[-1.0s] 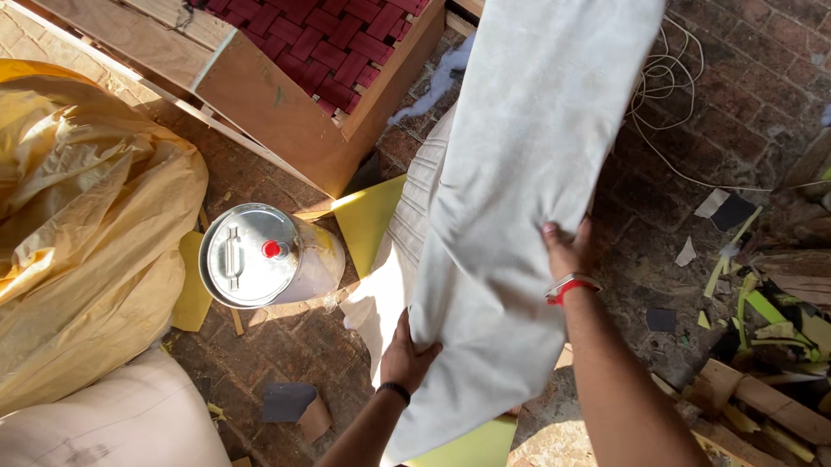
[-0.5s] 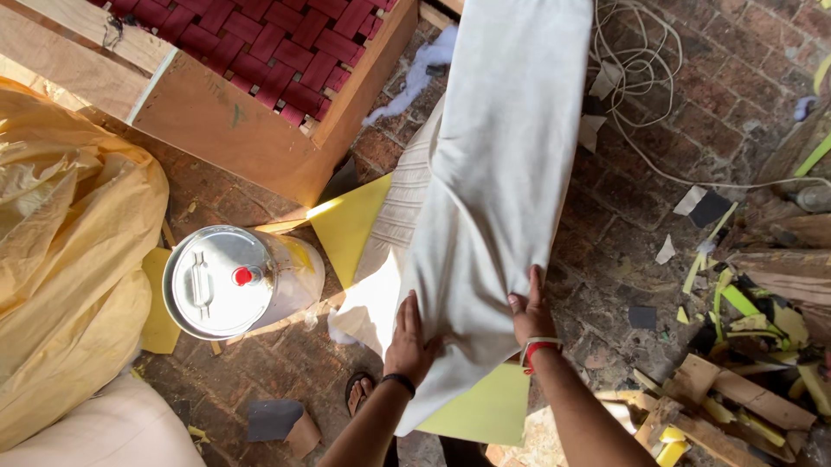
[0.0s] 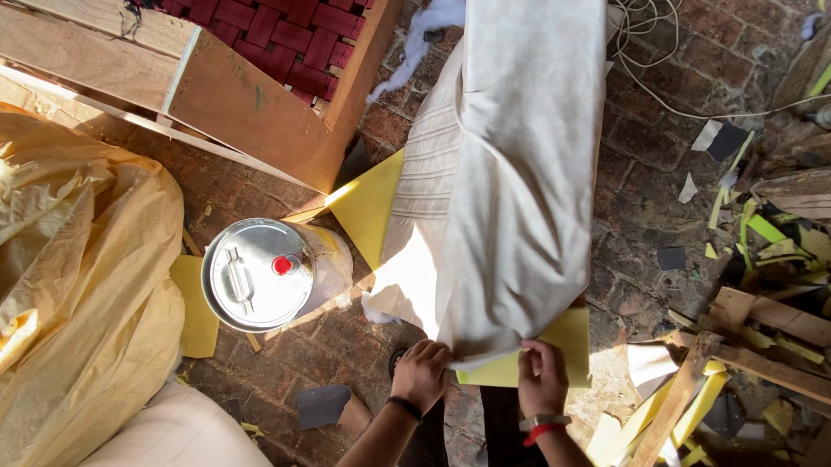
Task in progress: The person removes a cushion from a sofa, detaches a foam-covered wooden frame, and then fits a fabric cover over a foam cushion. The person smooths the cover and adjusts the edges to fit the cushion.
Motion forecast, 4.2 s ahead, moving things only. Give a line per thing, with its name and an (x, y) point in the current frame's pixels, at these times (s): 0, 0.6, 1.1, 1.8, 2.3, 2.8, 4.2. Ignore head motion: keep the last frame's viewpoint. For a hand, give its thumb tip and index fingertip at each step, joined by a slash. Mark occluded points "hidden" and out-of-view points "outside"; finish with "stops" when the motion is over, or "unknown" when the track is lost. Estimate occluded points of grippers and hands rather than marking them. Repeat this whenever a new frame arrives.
light grey fabric cover: (513, 182) (511, 175) (533, 203) (519, 189) (509, 199) (517, 213) (493, 233)
left hand: (448, 356)/(453, 349) (428, 344)/(448, 330) (473, 390)/(474, 384) (457, 399)/(467, 399) (462, 410)/(461, 406) (444, 322)/(443, 303) (553, 378)/(561, 341)
right hand: (516, 355)/(523, 341) (537, 218)/(525, 201) (658, 368)/(681, 372) (590, 257)/(610, 238) (444, 164)/(461, 115) (460, 312)/(455, 270) (551, 388)/(553, 383)

